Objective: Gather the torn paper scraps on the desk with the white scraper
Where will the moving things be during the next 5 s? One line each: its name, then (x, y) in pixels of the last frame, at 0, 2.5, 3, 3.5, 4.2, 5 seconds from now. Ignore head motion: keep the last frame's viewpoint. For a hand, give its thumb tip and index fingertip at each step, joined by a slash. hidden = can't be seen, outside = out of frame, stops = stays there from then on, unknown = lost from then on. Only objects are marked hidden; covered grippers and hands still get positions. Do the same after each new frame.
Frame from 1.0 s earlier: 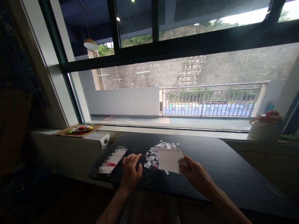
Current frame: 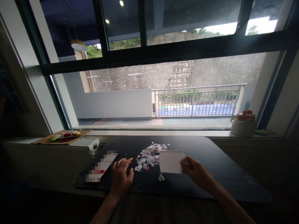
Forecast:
white plastic scraper: (172, 162) (191, 183) (176, 172) (173, 172) (181, 173) (185, 183)
right hand: (183, 165)/(184, 168) (203, 187)/(200, 186) (185, 175)/(185, 174) (181, 175)/(182, 175) (193, 180)/(192, 180) (198, 191)/(197, 191)

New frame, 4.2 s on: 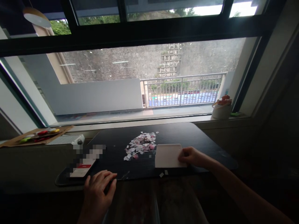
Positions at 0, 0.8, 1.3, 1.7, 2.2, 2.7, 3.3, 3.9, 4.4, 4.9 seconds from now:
white plastic scraper: (169, 156) (172, 164) (172, 146) (167, 145) (170, 151) (162, 154) (152, 161) (146, 168) (165, 157) (194, 149)
left hand: (113, 180)/(116, 176) (115, 179)/(118, 174) (117, 177)/(120, 173) stops
right hand: (178, 160)/(178, 160) (183, 168)/(182, 169) (179, 152)/(181, 155) (174, 150)/(175, 154) (176, 156)/(177, 161) (168, 160)/(169, 163) (159, 166)/(159, 167) (156, 172)/(155, 174) (175, 163)/(174, 165) (202, 158)/(198, 160)

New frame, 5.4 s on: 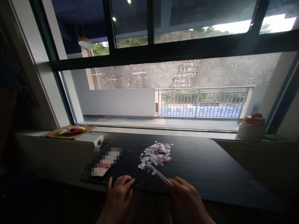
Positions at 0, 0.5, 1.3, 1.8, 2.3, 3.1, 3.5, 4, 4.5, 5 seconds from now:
white plastic scraper: (160, 175) (181, 184) (195, 177) (203, 183) (164, 158) (164, 160) (164, 160) (164, 163) (164, 161) (165, 165)
left hand: (128, 189)/(136, 181) (128, 190)/(136, 181) (126, 191)/(133, 185) (127, 191)/(133, 185) (131, 168)/(136, 163) (138, 167)/(140, 164) (135, 165)/(137, 161) stops
right hand: (171, 184)/(168, 191) (195, 189)/(191, 197) (209, 186)/(203, 179) (217, 189)/(209, 183) (172, 163)/(171, 165) (172, 165)/(171, 166) (173, 165)/(171, 166) (174, 166)/(172, 166) stops

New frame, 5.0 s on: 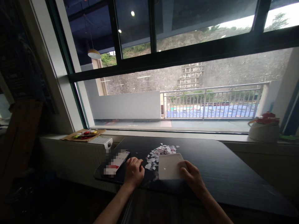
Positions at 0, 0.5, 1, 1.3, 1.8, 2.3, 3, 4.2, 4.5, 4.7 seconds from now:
white plastic scraper: (171, 167) (172, 165) (166, 168) (166, 170) (166, 172) (164, 173) (172, 162) (165, 171) (165, 169) (164, 173)
right hand: (180, 168)/(178, 168) (181, 167)/(178, 167) (176, 170)/(174, 170) (175, 171)/(173, 171) (175, 172)/(173, 173) (173, 173)/(171, 174) (181, 167)/(178, 166) (173, 172)/(172, 174) (174, 171)/(172, 171) (173, 174)/(171, 174)

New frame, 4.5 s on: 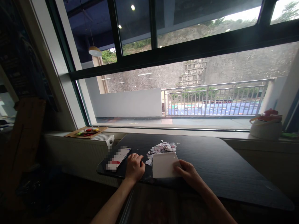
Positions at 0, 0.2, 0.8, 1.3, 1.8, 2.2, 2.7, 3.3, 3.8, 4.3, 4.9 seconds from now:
right hand: (174, 167)/(172, 167) (173, 169)/(171, 169) (171, 170)/(172, 174) (173, 169)/(173, 173) (178, 165)/(176, 167) (178, 166)/(177, 168) (170, 168)/(170, 170) (170, 168)/(171, 171) (170, 169)/(171, 172) (171, 168)/(171, 170) (169, 169)/(171, 173)

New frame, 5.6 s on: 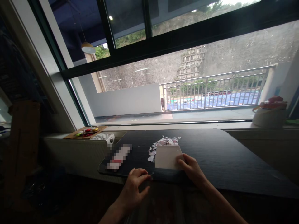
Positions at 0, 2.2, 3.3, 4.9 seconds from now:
white plastic scraper: (168, 157) (180, 150) stops
left hand: (146, 184)/(151, 178) (169, 215)/(167, 207) (179, 207)/(185, 213) unknown
right hand: (177, 160)/(176, 162) (189, 155)/(188, 157) stops

